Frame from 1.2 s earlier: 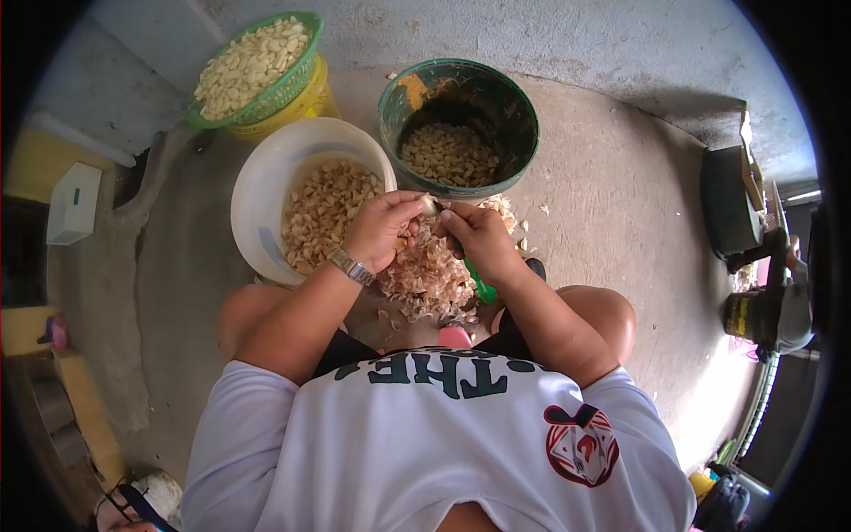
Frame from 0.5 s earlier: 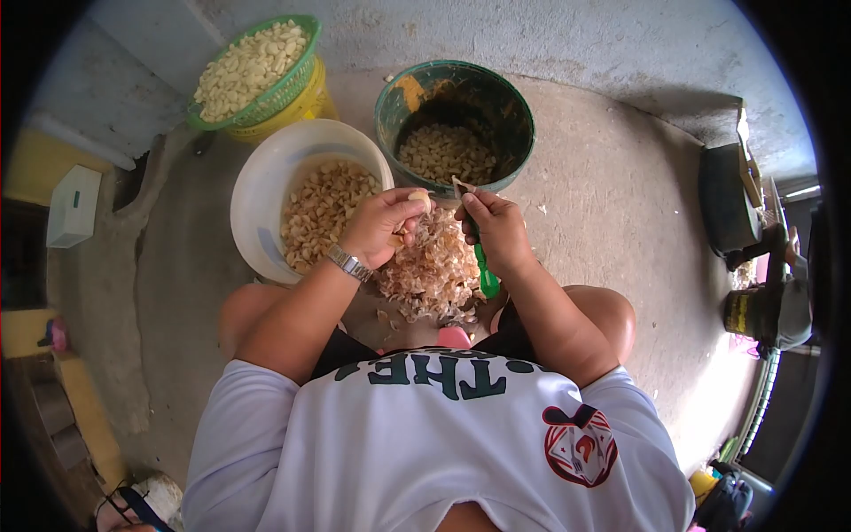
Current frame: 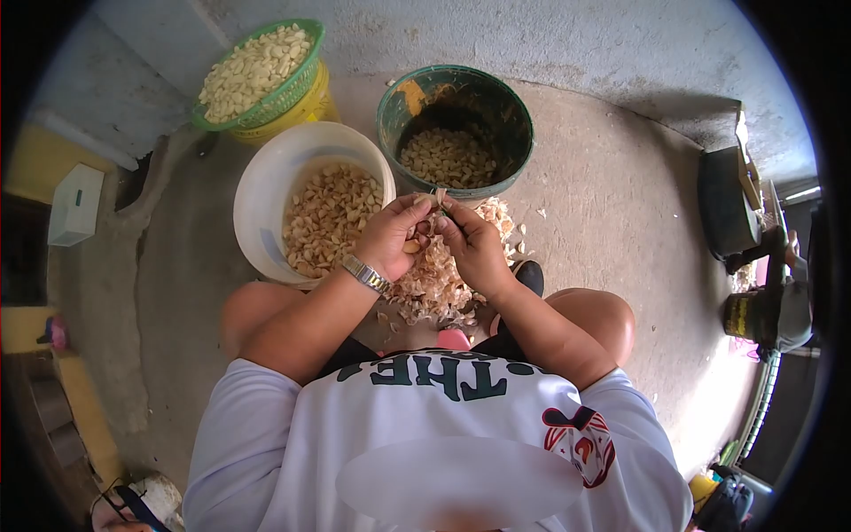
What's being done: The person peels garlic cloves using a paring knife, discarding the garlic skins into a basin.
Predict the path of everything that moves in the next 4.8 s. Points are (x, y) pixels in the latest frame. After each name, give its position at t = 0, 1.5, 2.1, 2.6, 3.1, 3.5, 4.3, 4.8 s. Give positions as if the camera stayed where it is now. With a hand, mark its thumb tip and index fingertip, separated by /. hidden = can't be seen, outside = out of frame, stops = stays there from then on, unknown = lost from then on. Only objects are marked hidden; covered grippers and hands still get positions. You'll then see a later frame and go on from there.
green-handled paring knife: (455, 229) (481, 274) (458, 272) (451, 301) (444, 365) (446, 386) (418, 345) (431, 374)
garlic clove: hidden (390, 225) (403, 214) (392, 237) (369, 302) (365, 334) (376, 314) (371, 314)
left hand: (423, 201)/(426, 201) (395, 207)/(402, 215) (413, 220)/(413, 221) (404, 246)/(399, 247) (382, 313)/(377, 307) (374, 344)/(375, 337) (377, 321)/(381, 318) (369, 322)/(367, 313)
right hand: (440, 224)/(441, 202) (442, 221)/(441, 234) (427, 226)/(416, 231) (416, 248)/(407, 254) (399, 319)/(386, 304) (401, 344)/(388, 334) (401, 326)/(395, 308) (405, 330)/(392, 302)

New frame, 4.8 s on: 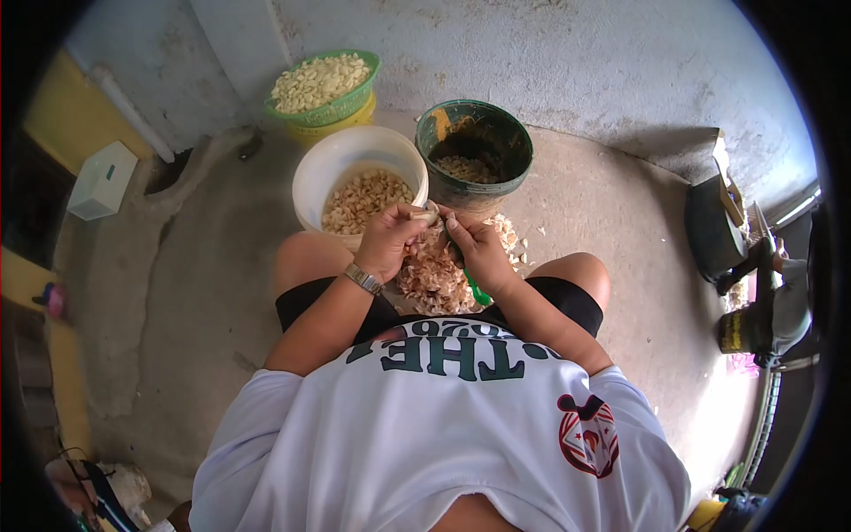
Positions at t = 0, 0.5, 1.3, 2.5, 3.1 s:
left hand: (423, 221)/(422, 215) (427, 226)/(431, 215) (427, 227)/(431, 226) stops
right hand: (451, 221)/(439, 213) (448, 223)/(438, 220) (445, 224)/(437, 230) (446, 228)/(442, 232) (444, 225)/(436, 223)

